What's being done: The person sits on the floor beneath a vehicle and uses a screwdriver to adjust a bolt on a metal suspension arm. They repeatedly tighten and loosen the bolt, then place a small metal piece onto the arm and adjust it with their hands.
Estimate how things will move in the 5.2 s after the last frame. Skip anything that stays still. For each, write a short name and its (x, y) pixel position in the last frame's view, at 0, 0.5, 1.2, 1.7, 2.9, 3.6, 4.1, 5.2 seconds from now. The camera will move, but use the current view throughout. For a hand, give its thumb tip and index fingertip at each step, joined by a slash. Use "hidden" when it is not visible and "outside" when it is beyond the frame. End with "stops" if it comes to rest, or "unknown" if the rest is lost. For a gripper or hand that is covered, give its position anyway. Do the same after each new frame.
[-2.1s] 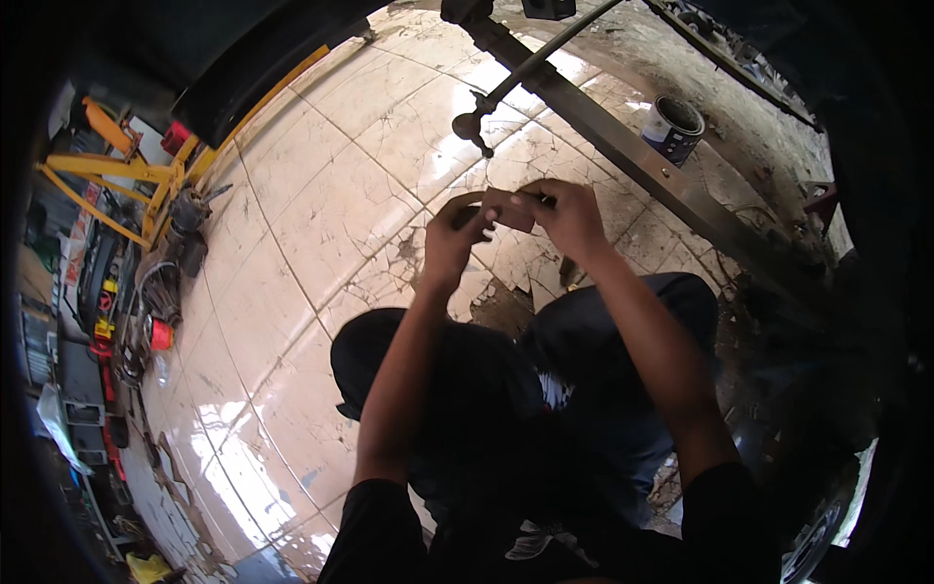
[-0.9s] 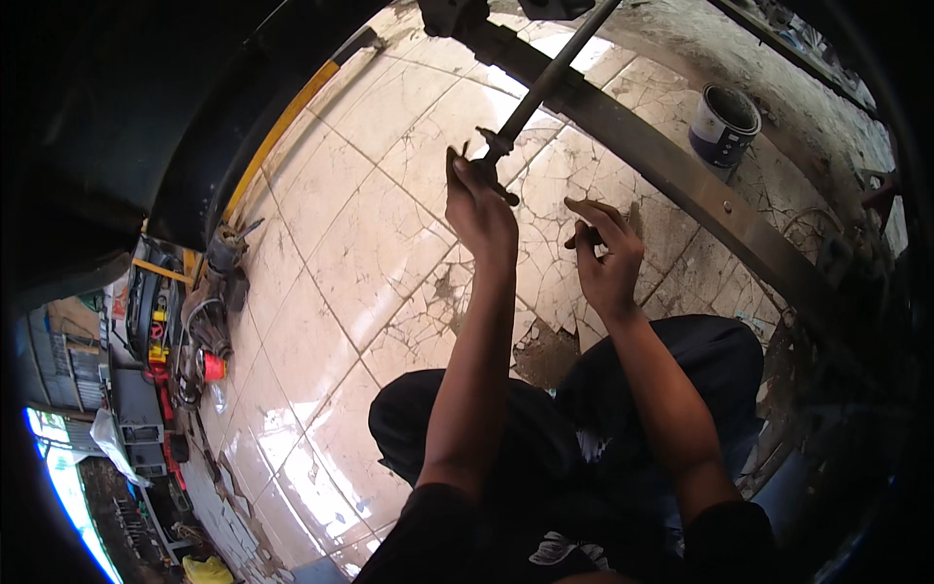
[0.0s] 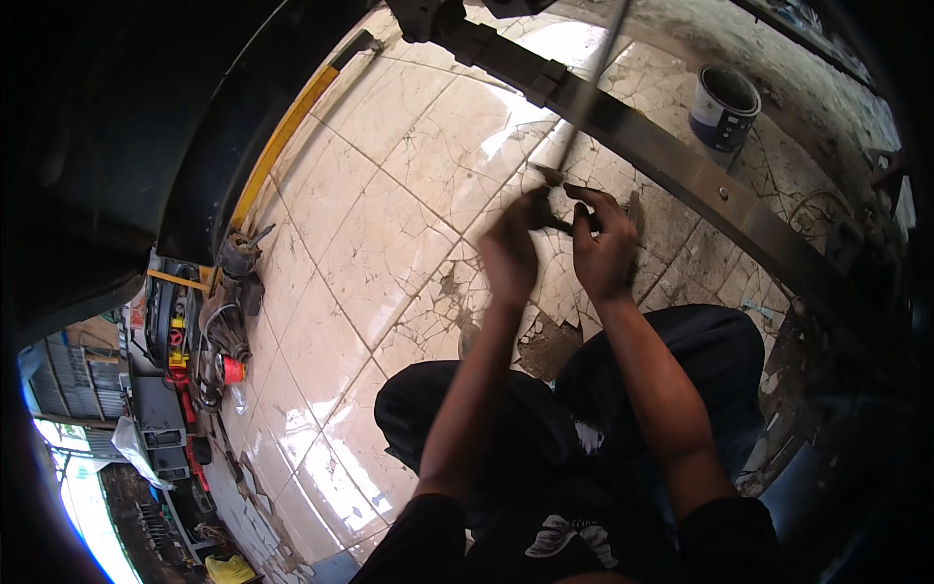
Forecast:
brown sandpaper piece: hidden hidden hidden hidden (520, 250) (466, 237) (479, 172) (469, 167)
metal tie rod with ball joint: (587, 91) (634, 99) (550, 68) (529, 71) stops
left hand: (500, 192)/(514, 188) (559, 212)/(587, 201) (487, 185)/(477, 167) (469, 178)/(458, 166) (510, 247)/(516, 234) (452, 233)/(450, 214) (485, 183)/(463, 154) (472, 187)/(455, 148)
right hand: (582, 211)/(574, 190) (628, 197)/(606, 188) (588, 182)/(547, 168) (583, 191)/(557, 189) (529, 260)/(529, 235) (535, 247)/(535, 215) (539, 255)/(536, 224) (537, 256)/(532, 228)

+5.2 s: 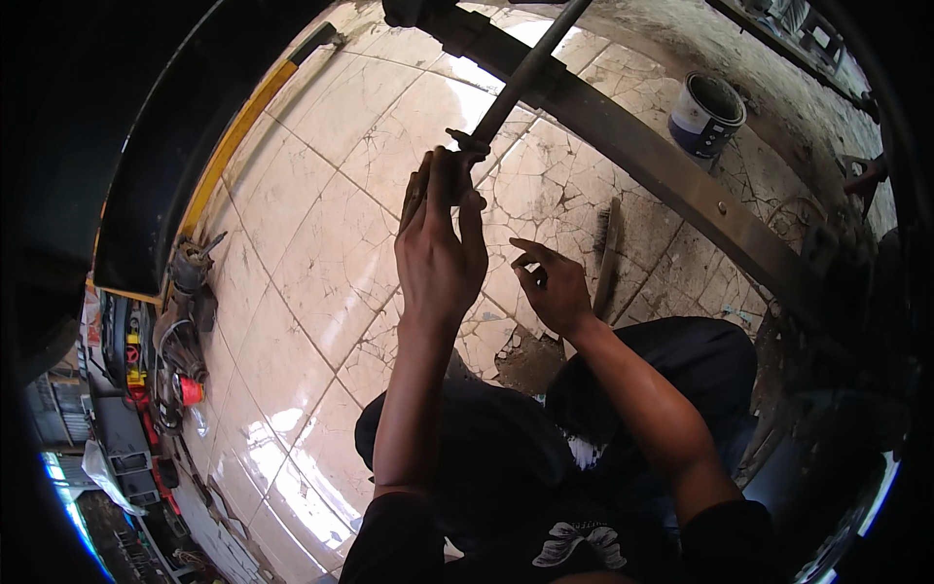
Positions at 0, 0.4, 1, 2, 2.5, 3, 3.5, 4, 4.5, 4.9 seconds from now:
brown sandpaper piece: (460, 175) (465, 189) (461, 188) (474, 190) (448, 184) (446, 165) (454, 183) (462, 182) (472, 215) (449, 201)
left hand: (463, 198)/(445, 152) (453, 218)/(445, 164) (443, 239)/(438, 170) (489, 216)/(447, 165) (483, 212)/(451, 181) (507, 213)/(437, 173) (439, 186)/(446, 185) (452, 193)/(445, 172) (507, 225)/(441, 191) (490, 222)/(443, 188)
right hand: (519, 271)/(515, 241) (526, 268)/(521, 239) (526, 269)/(522, 237) (529, 270)/(524, 238) (543, 258)/(538, 230) (539, 259)/(532, 233) (536, 264)/(529, 242) (536, 264)/(528, 252) stops

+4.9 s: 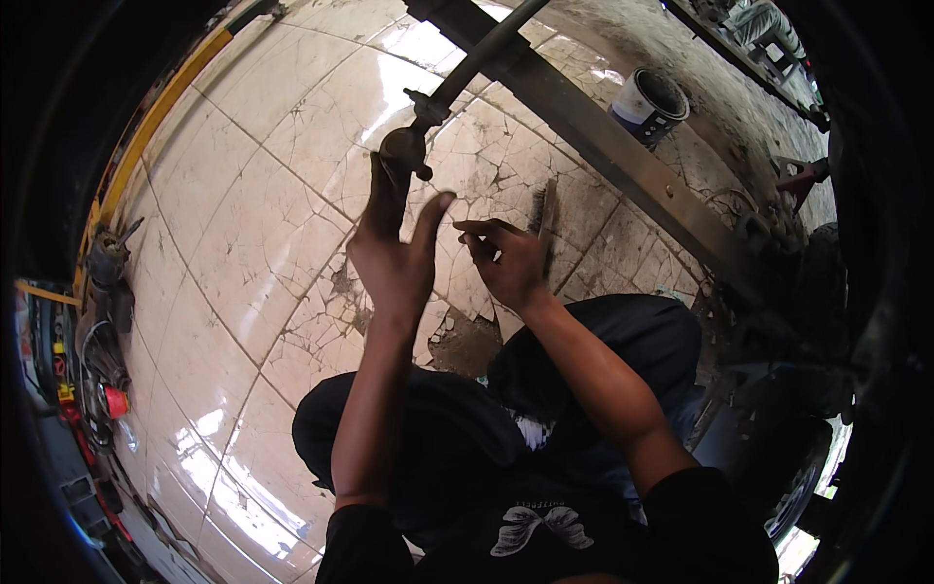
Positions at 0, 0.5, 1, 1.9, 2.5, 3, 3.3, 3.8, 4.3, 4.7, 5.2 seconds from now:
brown sandpaper piece: (388, 168) (380, 156) (367, 132) (388, 191) (554, 275) (622, 197) (462, 66) (469, 42) (470, 50) (475, 42) (502, 18)
metal tie rod with ball joint: (480, 57) (480, 57) (480, 57) (480, 57) (480, 57) (492, 43) (506, 28) (505, 15) (497, 26) (501, 20) (484, 47)
left hand: (433, 191)/(382, 154) (462, 203)/(372, 144) (455, 187)/(378, 138) (381, 223)/(369, 182) (529, 313)/(513, 275) (409, 124)/(383, 105) (420, 120)/(412, 111) (425, 123)/(419, 117) (418, 125)/(417, 114) (419, 126)/(415, 116) (410, 125)/(411, 116)
right hand: (469, 239)/(458, 226) (469, 237)/(457, 224) (468, 242)/(460, 228) (466, 237)/(456, 219) (579, 275)/(562, 253) (625, 208)/(631, 173) (499, 92)/(457, 43) (500, 109)/(459, 41) (505, 126)/(461, 57) (487, 130)/(477, 41) (503, 92)/(501, 21)

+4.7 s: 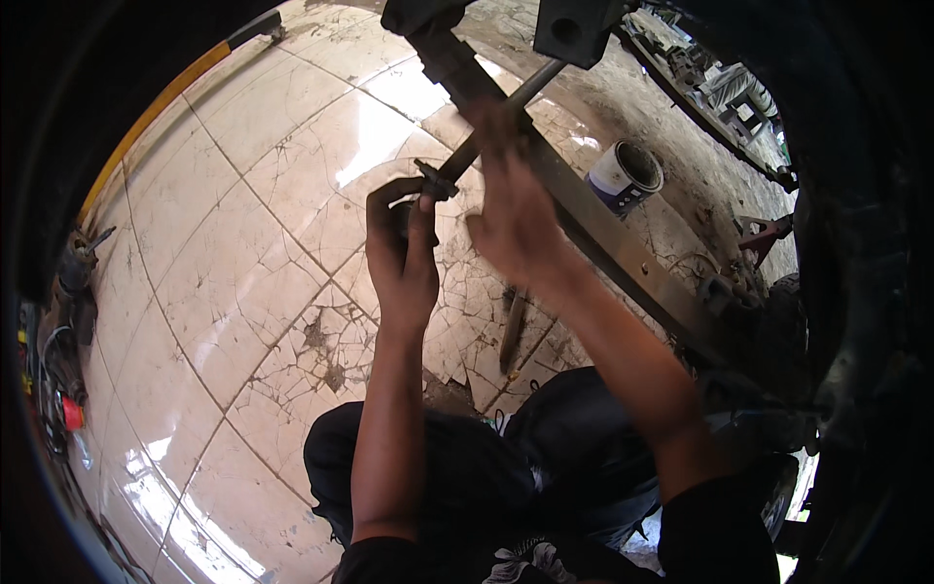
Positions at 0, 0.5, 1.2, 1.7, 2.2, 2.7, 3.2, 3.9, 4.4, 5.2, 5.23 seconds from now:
brown sandpaper piece: (486, 115) (513, 92) (522, 86) (483, 117) (507, 92) (484, 119) (476, 129) (509, 95) (472, 125) (499, 91) (500, 101)
metal tie rod with ball joint: (518, 99) (495, 124) (497, 119) (510, 107) (486, 128) (512, 108) (515, 106) (490, 128) (516, 107) (495, 133) (496, 137)
left hand: (425, 197)/(420, 185) (416, 195)/(416, 184) (420, 197)/(420, 184) (416, 198)/(415, 189) (427, 194)/(425, 185) (430, 194)/(427, 180) (428, 192)/(415, 171) (425, 193)/(408, 158) (358, 196)/(408, 190) (383, 201)/(421, 190) (383, 202)/(427, 192)
right hand: (485, 206)/(489, 115) (502, 167)/(512, 95) (508, 164)/(524, 91) (493, 199)/(494, 111) (496, 185)/(508, 95) (476, 227)/(495, 131) (479, 216)/(490, 128) (497, 191)/(514, 105) (490, 189)/(495, 105) (508, 161)/(505, 88) (508, 167)/(504, 94)

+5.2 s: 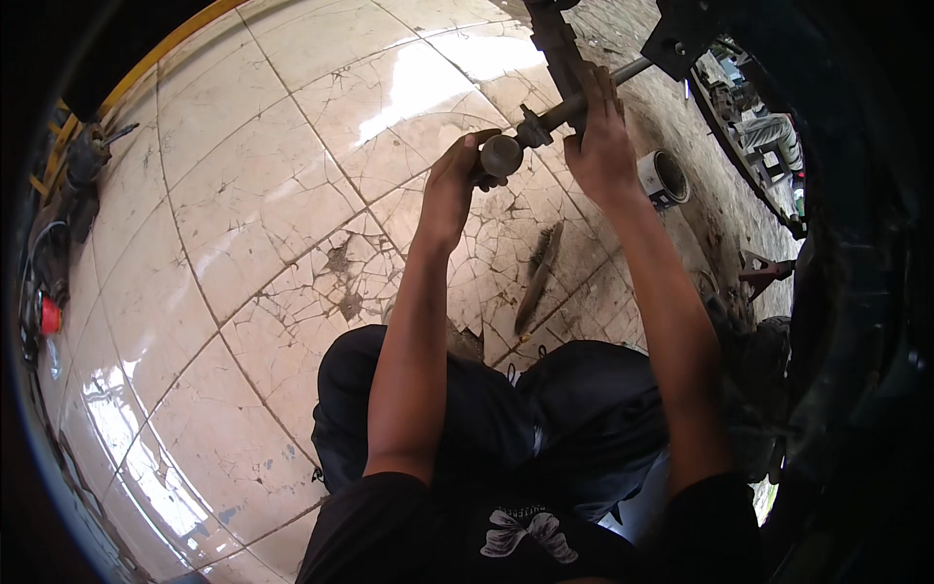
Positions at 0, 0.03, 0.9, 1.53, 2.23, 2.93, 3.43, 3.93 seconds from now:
brown sandpaper piece: (587, 73) (586, 81) (578, 146) (506, 152) (498, 147) (586, 277) (547, 267) (535, 266)
metal tie rod with ball joint: (571, 107) (570, 110) (589, 96) (583, 97) (586, 88) (565, 86) stops
left hand: (463, 134)/(493, 137) (463, 135)/(499, 140) (477, 133)/(503, 160) (460, 135)/(479, 141) (421, 165)/(446, 134) (500, 234)/(507, 213) (520, 272)/(513, 261) (521, 286)/(513, 247)
right hand: (577, 134)/(594, 72) (575, 138)/(592, 76) (586, 161)/(593, 141) (487, 156)/(529, 140) (468, 146)/(518, 136) (590, 282)/(590, 265) (544, 274)/(535, 260) (548, 272)/(548, 250)

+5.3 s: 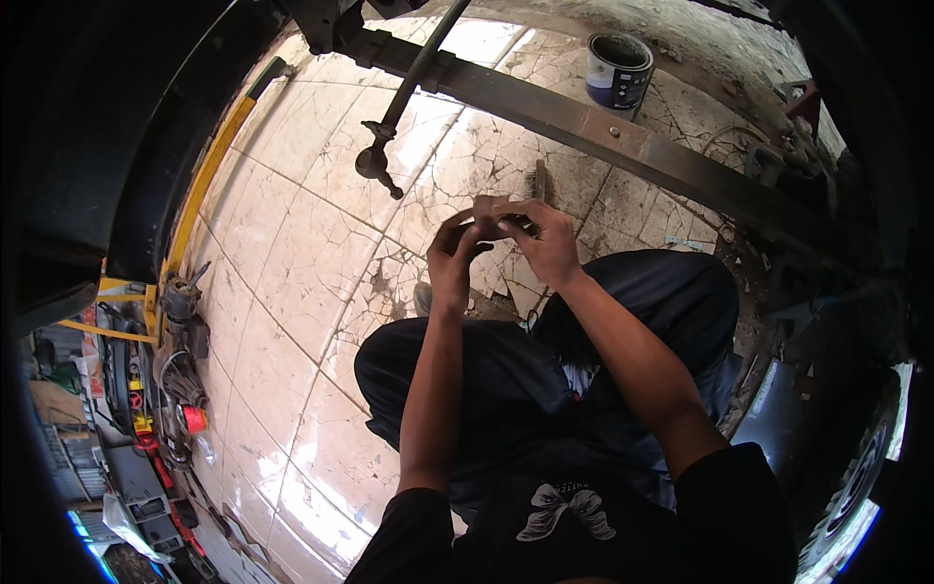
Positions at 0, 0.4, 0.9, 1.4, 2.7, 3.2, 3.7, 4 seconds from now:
brown sandpaper piece: (490, 216) (492, 225) (496, 227) (490, 235) (498, 206) hidden hidden hidden
left hand: (475, 230)/(477, 216) (479, 232)/(475, 218) (482, 231)/(486, 224) (485, 237)/(484, 225) (500, 204)/(486, 191) (529, 116)/(536, 104) (575, 136)/(560, 106) (574, 125)/(559, 96)
right hand: (497, 230)/(499, 206) (500, 227)/(501, 206) (498, 227)/(501, 214) (496, 230)/(496, 219) (518, 216)/(508, 198) (589, 187)/(576, 168) (595, 195)/(581, 178) (643, 182)/(633, 168)

